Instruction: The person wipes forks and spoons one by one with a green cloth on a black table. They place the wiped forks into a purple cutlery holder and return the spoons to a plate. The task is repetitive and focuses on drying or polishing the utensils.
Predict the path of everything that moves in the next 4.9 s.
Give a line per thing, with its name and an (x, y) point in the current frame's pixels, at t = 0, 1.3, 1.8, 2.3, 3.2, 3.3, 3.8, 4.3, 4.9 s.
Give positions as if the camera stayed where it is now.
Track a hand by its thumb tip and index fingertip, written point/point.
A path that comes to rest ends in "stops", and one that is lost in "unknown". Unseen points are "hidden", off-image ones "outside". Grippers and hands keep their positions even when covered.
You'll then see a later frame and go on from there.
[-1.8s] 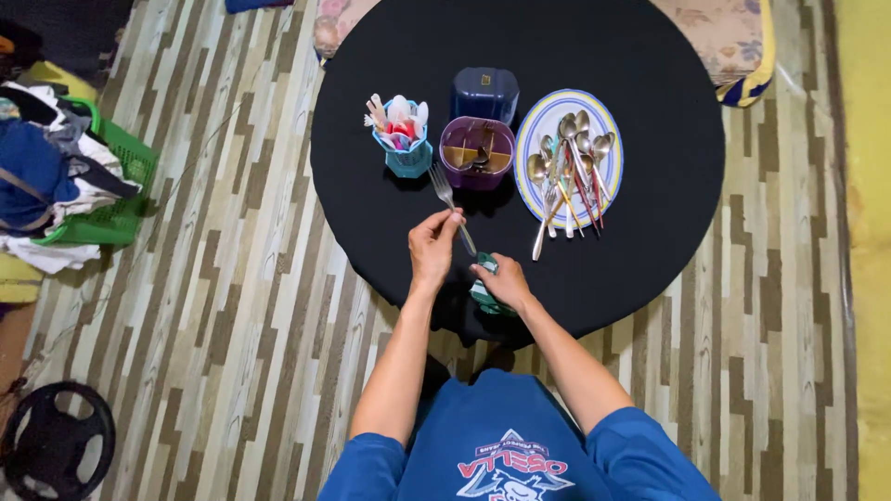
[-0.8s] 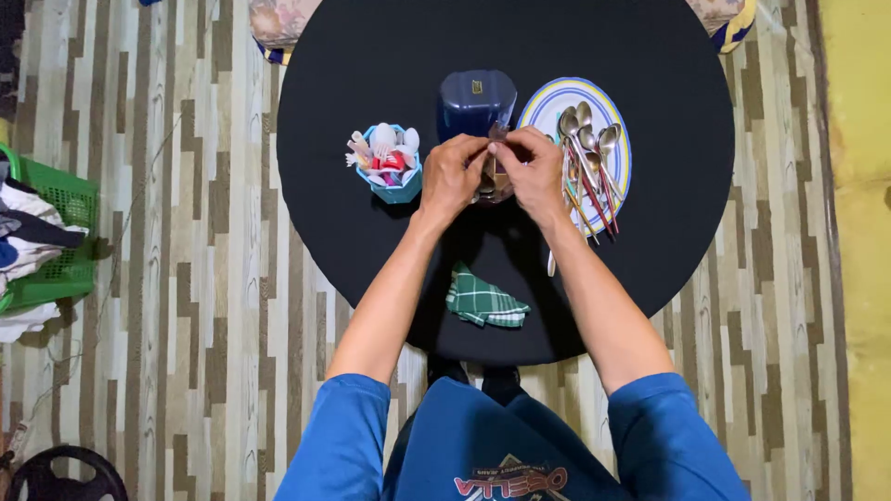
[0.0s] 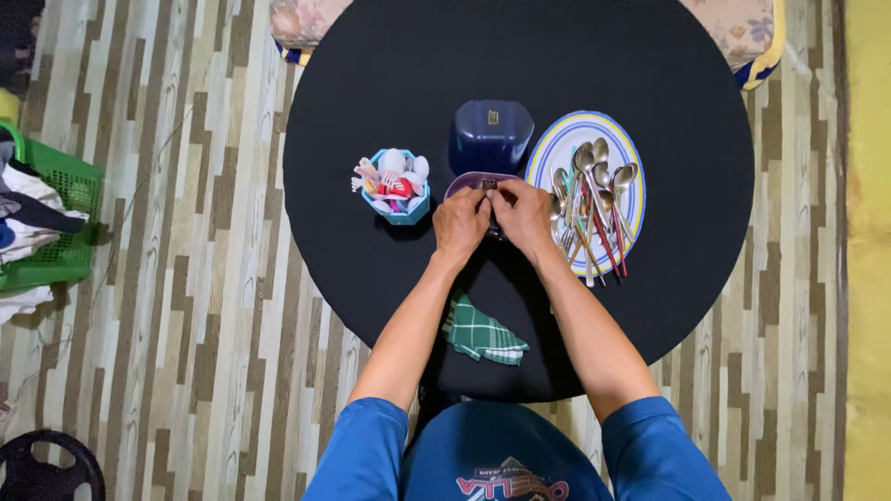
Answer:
metal fork: (487, 192) (488, 211) hidden hidden hidden hidden hidden hidden hidden
left hand: (487, 200)/(487, 194) (483, 216)/(482, 206) (473, 259)/(469, 232) (479, 282)/(467, 249) (590, 299)/(578, 274) (596, 298)/(584, 272) (604, 277)/(589, 257) (563, 270)/(556, 254) (556, 276)/(556, 276)
right hand: (492, 193)/(492, 188) (495, 209)/(497, 195) (500, 253)/(506, 227) (502, 278)/(509, 249) (608, 299)/(616, 271) (615, 298)/(622, 270) (618, 271)/(622, 251) (606, 252)/(608, 247) (574, 260)/(576, 259)

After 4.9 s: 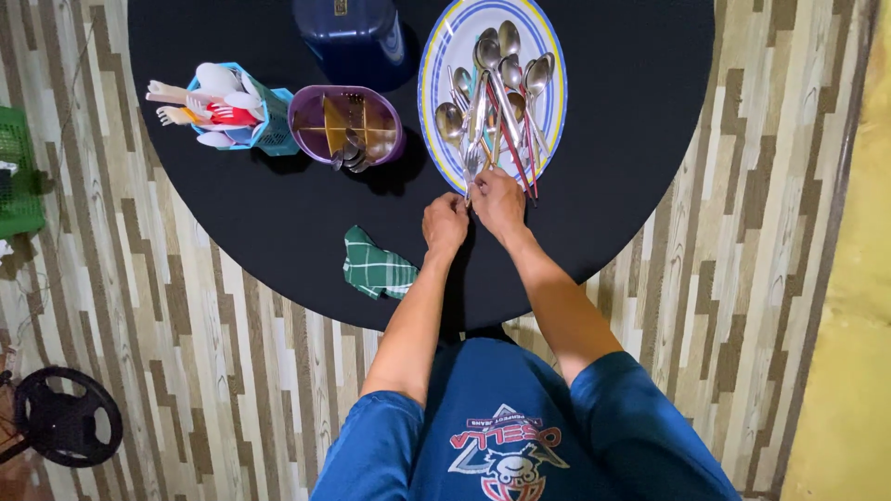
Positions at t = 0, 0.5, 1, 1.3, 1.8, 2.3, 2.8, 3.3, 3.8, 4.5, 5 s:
green checked cloth: (377, 267) (377, 267) (377, 267) (377, 267) (377, 267) (390, 249) (372, 270) (392, 300) (397, 325) (380, 316) (400, 336)
metal fork: (468, 192) (463, 197) (459, 195) (458, 189) (419, 212) (343, 263) (344, 273) (372, 309) (390, 316) (358, 350) (351, 328)
left hand: (461, 205)/(463, 204) (455, 202)/(459, 201) (453, 203)/(457, 198) (454, 208)/(454, 201) (420, 235)/(421, 226) (336, 298)/(343, 286) (327, 311)/(342, 292) (350, 353)/(365, 339) (371, 355)/(387, 352) (329, 391)/(347, 371) (334, 366)/(353, 363)
right hand: (472, 186)/(476, 184) (473, 178)/(476, 178) (460, 183)/(457, 182) (454, 181)/(455, 183) (405, 218)/(408, 220) (405, 284)/(393, 250) (350, 310)/(357, 303) (390, 337)/(379, 315) (362, 340)/(374, 334) (354, 331)/(368, 316) (407, 341)/(412, 326)

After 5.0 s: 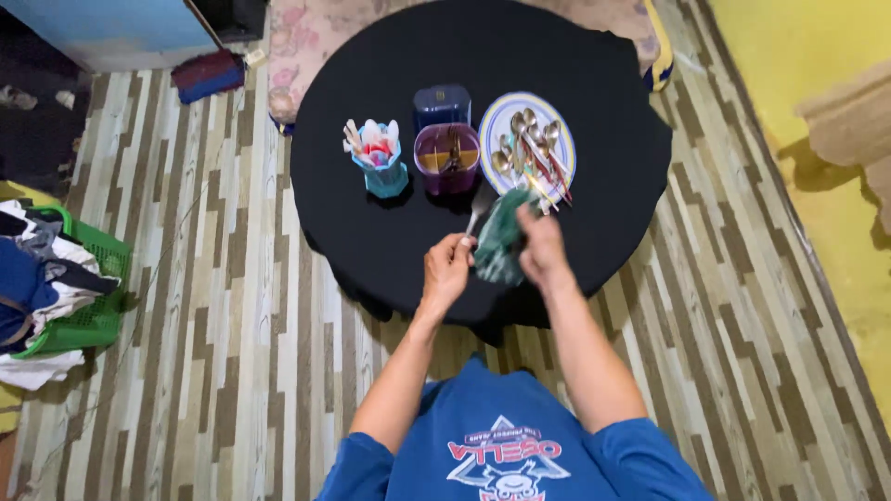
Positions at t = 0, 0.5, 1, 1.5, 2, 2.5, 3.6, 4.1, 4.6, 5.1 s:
green checked cloth: (503, 235) (491, 226) (475, 251) (482, 252) (481, 272) (510, 253) (484, 233) (482, 243) (478, 254) (469, 253)
metal fork: (471, 227) (486, 234) (481, 213) (487, 206) (460, 221) (438, 212) (475, 233) (473, 236) (476, 239) (479, 204)
left hand: (465, 242)/(476, 243) (473, 248)/(481, 251) (461, 257)/(470, 263) (469, 258)/(476, 268) (462, 222)/(467, 220) (437, 210)/(444, 213) (463, 247)/(468, 250) (461, 249)/(465, 251) (464, 250)/(467, 253) (454, 257)/(460, 255)
right hand: (517, 200)/(516, 201) (480, 201)/(489, 201) (464, 225)/(471, 230) (468, 229)/(474, 234) (460, 257)/(467, 256) (519, 221)/(516, 222) (469, 202)/(481, 205) (467, 213)/(475, 211) (469, 218)/(472, 224) (458, 219)/(466, 225)

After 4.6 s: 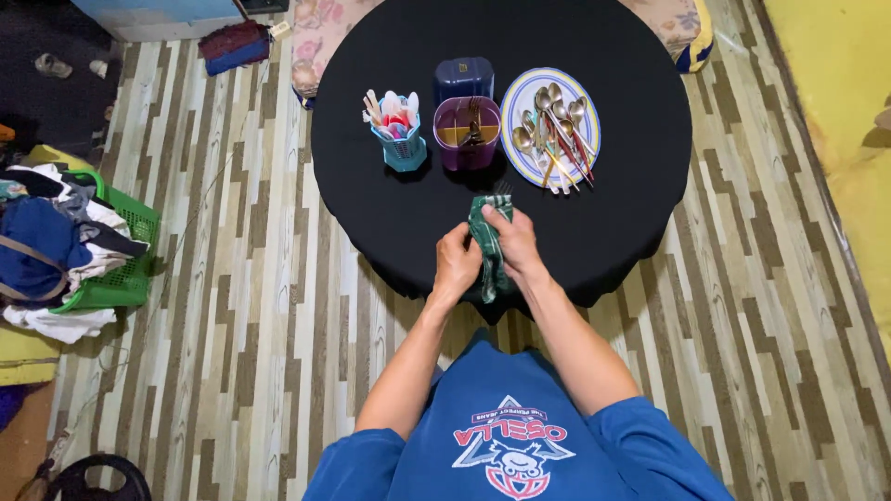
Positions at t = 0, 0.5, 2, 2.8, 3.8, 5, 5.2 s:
green checked cloth: (489, 242) (479, 240) (495, 225) (498, 237) (497, 251) (500, 218) (525, 198)
metal fork: (487, 227) (493, 192) (500, 184) (498, 181) (500, 197) (489, 213) (475, 220)
left hand: (474, 237)/(477, 240) (464, 244)/(470, 242) (477, 236)/(480, 238) (480, 238)/(487, 239) (459, 212)/(466, 216) (479, 222)/(481, 227) (473, 222)/(475, 226)
right hand: (481, 205)/(484, 211) (471, 205)/(478, 212) (479, 188)/(488, 192) (471, 209)/(483, 211) (475, 219)/(485, 223) (491, 187)/(501, 184) (537, 158)/(539, 168)

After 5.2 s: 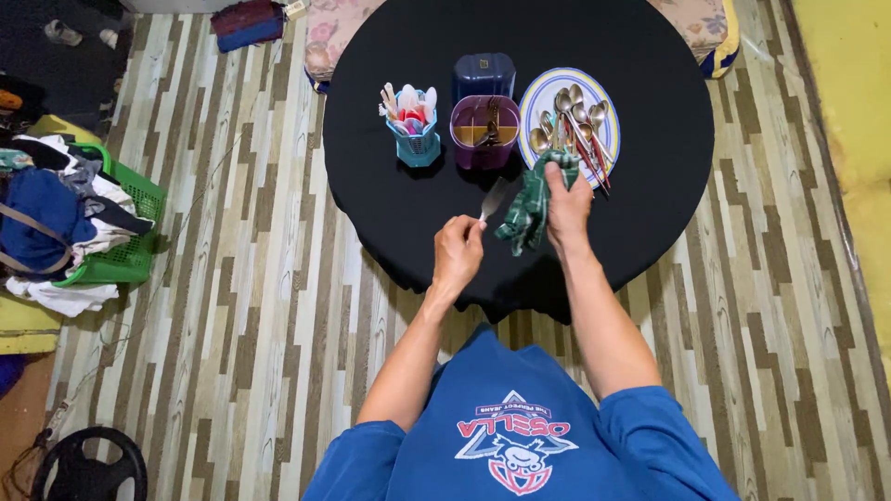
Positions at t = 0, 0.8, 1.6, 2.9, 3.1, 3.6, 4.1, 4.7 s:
green checked cloth: (533, 200) (495, 230) (502, 230) (503, 228) (510, 216) (512, 221) (503, 248) (508, 243)
metal fork: (482, 221) (487, 222) (498, 224) (512, 194) (512, 195) (513, 199) stops
left hand: (480, 224)/(481, 227) (480, 225)/(482, 230) (483, 231)/(492, 244) (484, 238)/(493, 239) (484, 241)/(493, 241) (484, 247)/(492, 245) (486, 249)/(496, 247) (489, 251)/(498, 249)
right hand: (547, 161)/(549, 171) (494, 192)/(498, 204) (501, 193)/(500, 203) (492, 197)/(502, 201) (506, 181)/(514, 188) (512, 179)/(515, 187) (506, 223)/(507, 226) (507, 217)/(507, 225)

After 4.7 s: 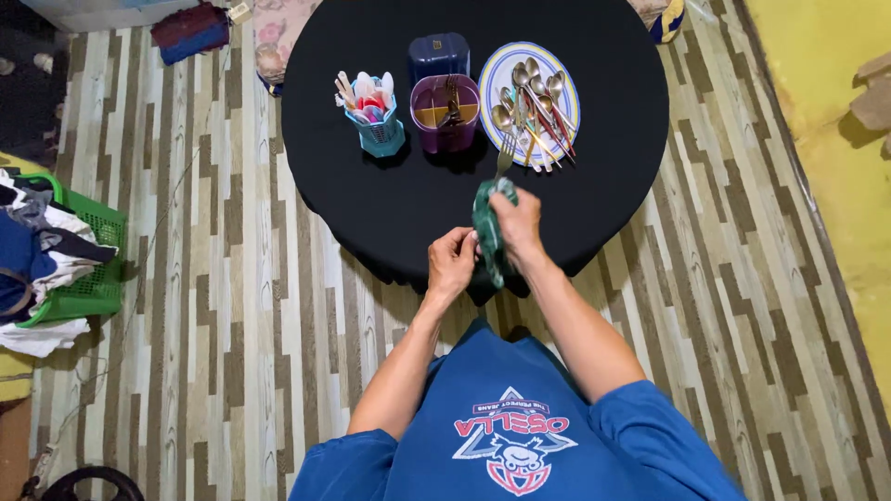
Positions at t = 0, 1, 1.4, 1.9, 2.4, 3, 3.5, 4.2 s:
green checked cloth: (490, 225) (490, 254) (497, 256) (494, 190) (493, 210) (492, 221) (496, 207) (490, 225)
metal fork: (497, 182) (480, 193) (452, 179) (470, 184) (484, 217) (483, 216) (463, 212) (477, 215)
left hand: (471, 235)/(481, 232) (477, 190)/(478, 185) (445, 173)/(452, 175) (465, 197)/(467, 196) (470, 232)/(472, 235) (468, 227)/(477, 224) (459, 220)/(461, 220) (471, 224)/(470, 223)
right hand: (486, 199)/(487, 207) (480, 229)/(484, 232) (485, 234)/(488, 231) (494, 158)/(496, 153) (489, 179)/(494, 172) (482, 192)/(491, 191) (515, 164)/(514, 169) (496, 181)/(494, 190)

